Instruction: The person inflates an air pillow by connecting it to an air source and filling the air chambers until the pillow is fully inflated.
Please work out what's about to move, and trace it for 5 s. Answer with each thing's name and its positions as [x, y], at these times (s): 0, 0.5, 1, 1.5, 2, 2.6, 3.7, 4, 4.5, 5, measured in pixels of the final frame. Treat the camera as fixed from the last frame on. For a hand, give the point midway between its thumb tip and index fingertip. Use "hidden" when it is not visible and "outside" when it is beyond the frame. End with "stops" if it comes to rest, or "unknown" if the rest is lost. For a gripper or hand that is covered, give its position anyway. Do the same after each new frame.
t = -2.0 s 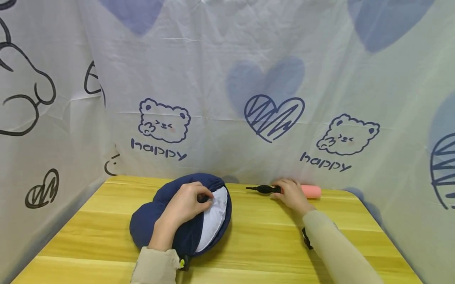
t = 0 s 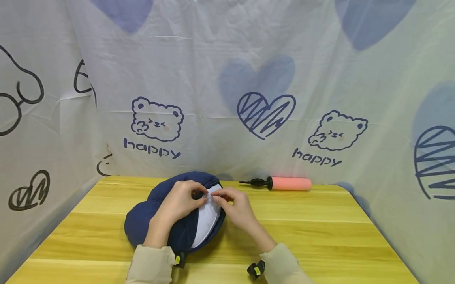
left hand: [207, 195] [207, 195] [207, 193] [203, 192] [202, 191] [202, 187] [214, 201] [212, 212] [212, 204] [218, 185]
right hand: [212, 194] [210, 194] [208, 195] [206, 195] [205, 193] [208, 197] [218, 192] [218, 199] [222, 188] [224, 185]

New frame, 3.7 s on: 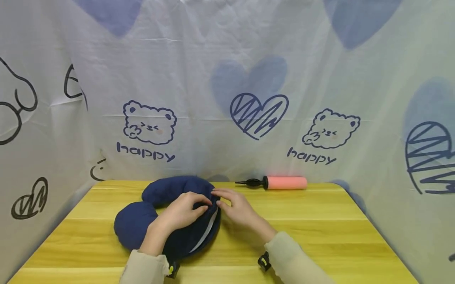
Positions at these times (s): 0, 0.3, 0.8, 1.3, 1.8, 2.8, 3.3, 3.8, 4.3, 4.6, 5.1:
left hand: [210, 204] [208, 215] [207, 206] [213, 187] [216, 192] stops
right hand: [213, 194] [213, 201] [217, 190] [219, 186] [218, 189] [222, 194] [223, 198] [223, 203] [222, 208] [221, 212] [218, 221]

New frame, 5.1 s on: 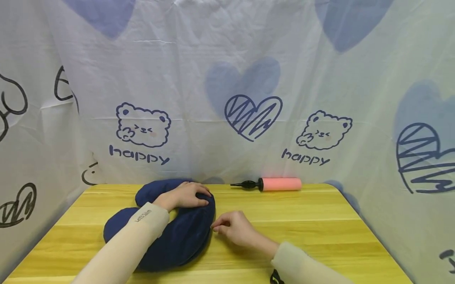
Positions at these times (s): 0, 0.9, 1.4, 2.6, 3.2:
right hand: [213, 224] [202, 247] [187, 258] [172, 240] [182, 239]

